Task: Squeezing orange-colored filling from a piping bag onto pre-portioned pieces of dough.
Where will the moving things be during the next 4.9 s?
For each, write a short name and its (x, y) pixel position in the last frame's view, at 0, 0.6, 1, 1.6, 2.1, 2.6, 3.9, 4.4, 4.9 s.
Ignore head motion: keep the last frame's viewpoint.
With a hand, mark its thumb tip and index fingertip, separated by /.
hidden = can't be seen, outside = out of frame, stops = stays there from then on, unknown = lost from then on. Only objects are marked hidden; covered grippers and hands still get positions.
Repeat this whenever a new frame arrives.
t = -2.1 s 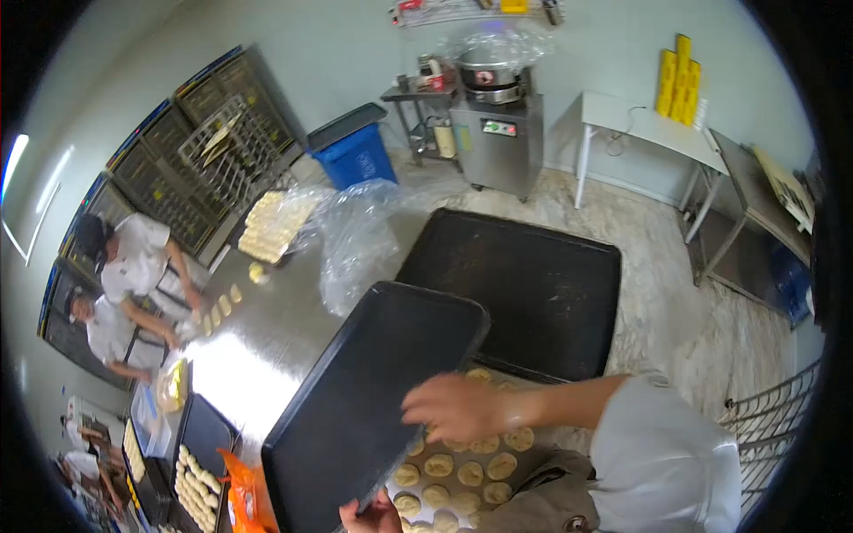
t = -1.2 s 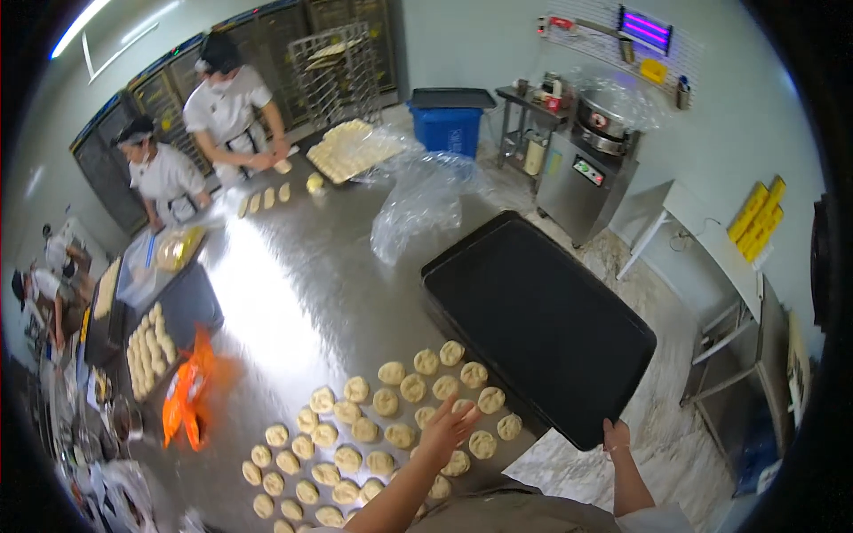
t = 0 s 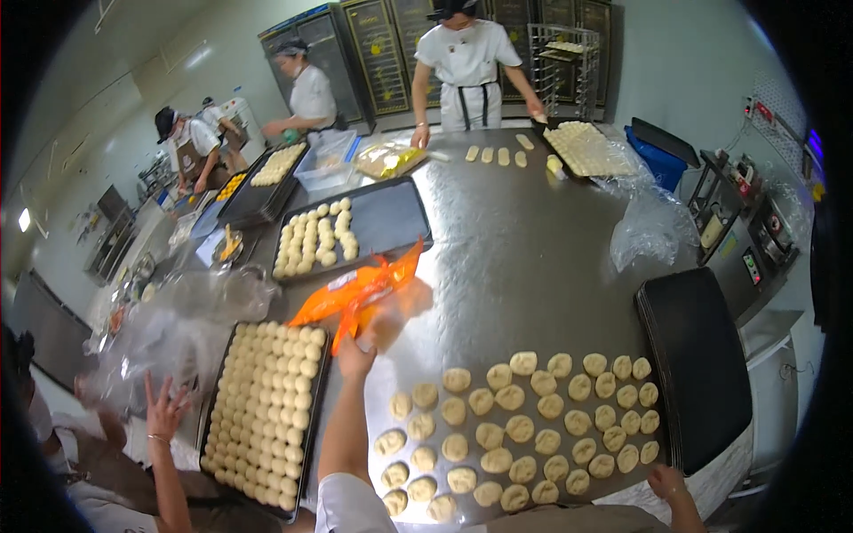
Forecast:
orange piping bag: (376, 296) (383, 307) (383, 256) (619, 323) (743, 364) (752, 391) (732, 396) (726, 367) (688, 369)
left hand: (375, 345)/(351, 330) (384, 323)/(375, 319) (412, 295)/(407, 286) (638, 358)/(631, 346) (752, 371)/(744, 366) (756, 396)/(754, 393) (737, 399)/(732, 394) (739, 371)/(735, 375) (707, 390)/(692, 351)
right hand: (650, 479)/(655, 476) (628, 482)/(633, 483) (544, 396)/(544, 359) (595, 417)/(585, 401) (723, 403)/(719, 404) (729, 408)/(731, 402) (713, 405)/(713, 403) (701, 393)/(702, 376) (669, 385)/(666, 383)

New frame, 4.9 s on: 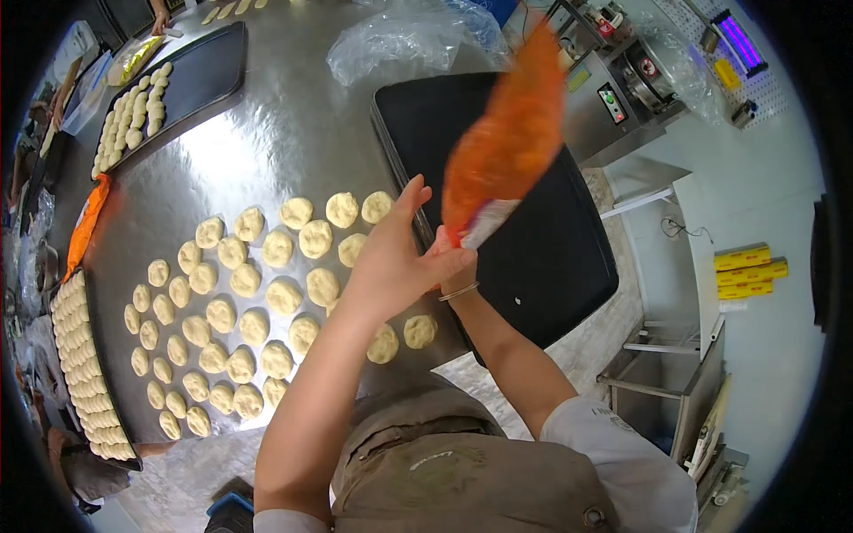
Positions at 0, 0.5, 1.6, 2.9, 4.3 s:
orange piping bag: (477, 207) (461, 201) (395, 169) (366, 153) (316, 157)
left hand: (462, 254)/(418, 180) (464, 239)/(427, 177) (401, 177)/(390, 168) (355, 155)/(351, 145) (298, 169)/(297, 161)
right hand: (439, 231)/(437, 228) (423, 235)/(426, 217) (400, 194)/(403, 189) (379, 166)/(383, 156) (333, 172)/(333, 160)

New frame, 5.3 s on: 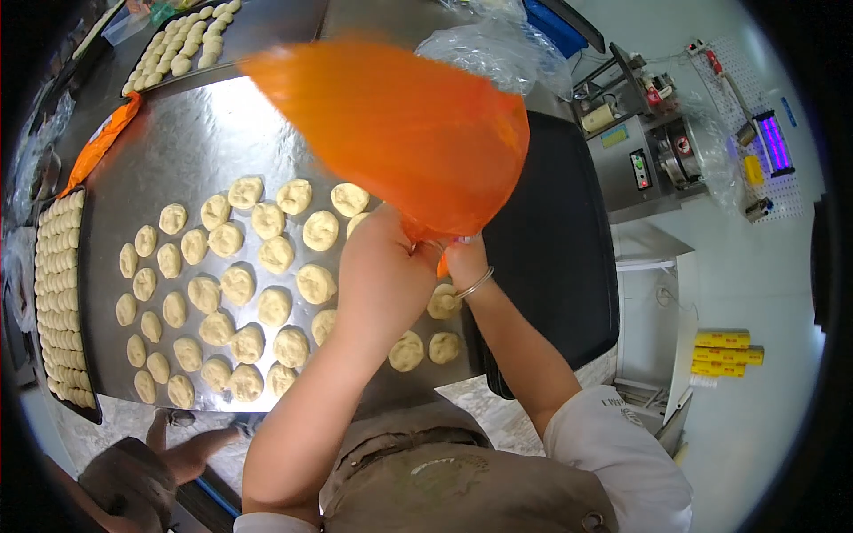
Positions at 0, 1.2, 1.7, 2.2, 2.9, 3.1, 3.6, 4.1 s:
orange piping bag: (443, 213) (500, 298) (482, 294) (442, 298) (402, 275) (407, 268) (397, 258) (410, 261)
left hand: (432, 234)/(432, 219) (495, 322)/(483, 307) (477, 326)/(472, 309) (420, 326)/(421, 309) (393, 303)/(392, 285) (386, 294)/(384, 279) (377, 293)/(373, 280) (383, 291)/(375, 281)
right hand: (432, 232)/(433, 212) (461, 303)/(469, 287) (460, 302)/(468, 283) (409, 307)/(418, 287) (391, 280)/(396, 256) (387, 269)/(393, 250) (387, 264)/(392, 242) (392, 265)/(392, 254)

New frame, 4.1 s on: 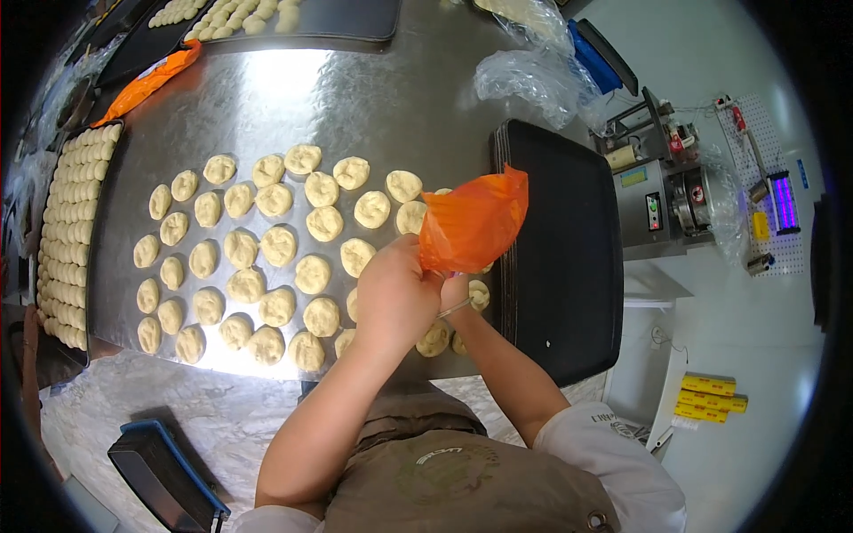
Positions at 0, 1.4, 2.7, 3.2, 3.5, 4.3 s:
orange piping bag: (456, 251) (428, 234) (421, 267) (434, 280) (384, 283) (354, 283)
left hand: (443, 266)/(436, 256) (417, 226)/(412, 211) (393, 300)/(392, 282) (399, 309)/(401, 296) (364, 318)/(366, 294) (332, 314)/(330, 304)
right hand: (429, 255)/(430, 245) (412, 216)/(416, 201) (399, 284)/(399, 267) (390, 292)/(395, 275) (380, 294)/(381, 273) (345, 304)/(341, 287)

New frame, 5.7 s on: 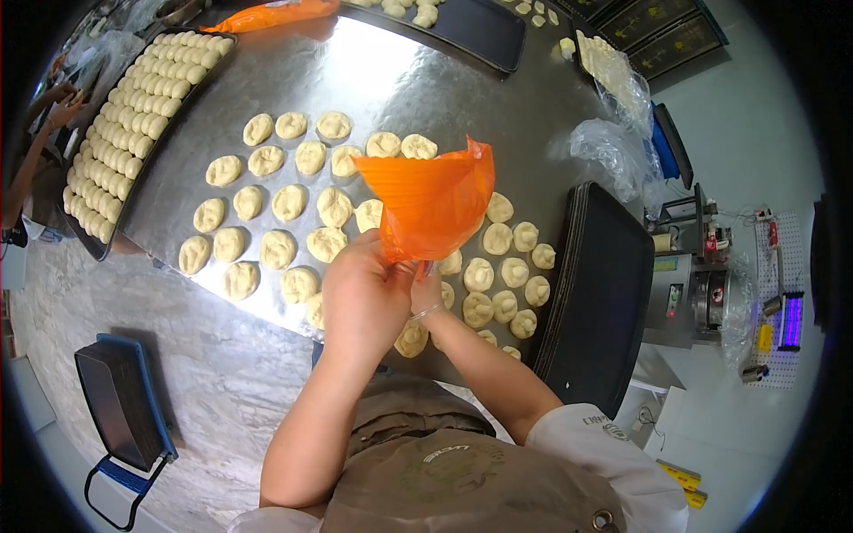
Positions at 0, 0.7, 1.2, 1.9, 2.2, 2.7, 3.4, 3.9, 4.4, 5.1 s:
orange piping bag: (424, 237) (375, 216) (358, 270) (337, 251) (392, 152) (397, 163) (391, 169) (471, 185) (455, 192) (459, 198)
left hand: (416, 254)/(420, 253) (385, 255)/(382, 244) (349, 302)/(350, 289) (328, 288)/(333, 287) (388, 177)/(388, 178) (382, 181)/(382, 186) (379, 183)/(375, 184) (464, 198)/(465, 190) (454, 206)/(443, 216) (453, 212)/(446, 212)
right hand: (398, 264)/(398, 262) (393, 255)/(402, 239) (355, 284)/(360, 296) (348, 277)/(350, 262) (401, 220)/(394, 209) (398, 216)/(396, 225) (395, 212)/(398, 216) (466, 209)/(465, 208) (451, 218)/(450, 216) (452, 229)/(452, 222)

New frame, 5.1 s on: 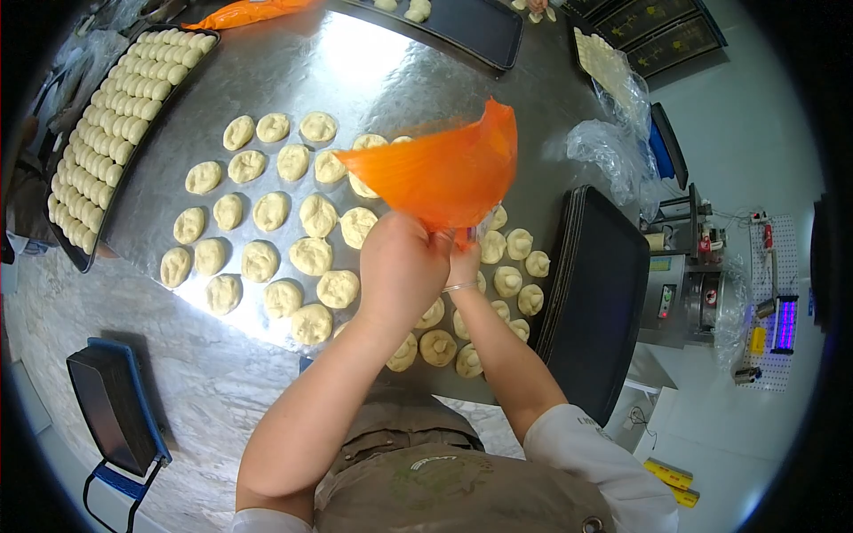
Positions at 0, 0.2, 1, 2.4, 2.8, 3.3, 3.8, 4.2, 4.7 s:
orange piping bag: (450, 207) (452, 209) (483, 87) (480, 133) (492, 140) (513, 129) (511, 128) (505, 135) (496, 77)
left hand: (444, 228)/(436, 226) (456, 228)/(448, 227) (483, 52)/(497, 98) (469, 110)/(466, 116) (479, 106)/(481, 118) (504, 92)/(501, 108) (506, 88)/(505, 106) (502, 91)/(501, 110) (469, 38)/(476, 55)
right hand: (444, 236)/(443, 228) (455, 239)/(458, 229) (488, 240)/(420, 247) (482, 225)/(458, 239) (495, 252)/(470, 259) (496, 202)/(486, 224) (490, 239)/(469, 266) (497, 201)/(482, 209) (538, 247)/(533, 248)

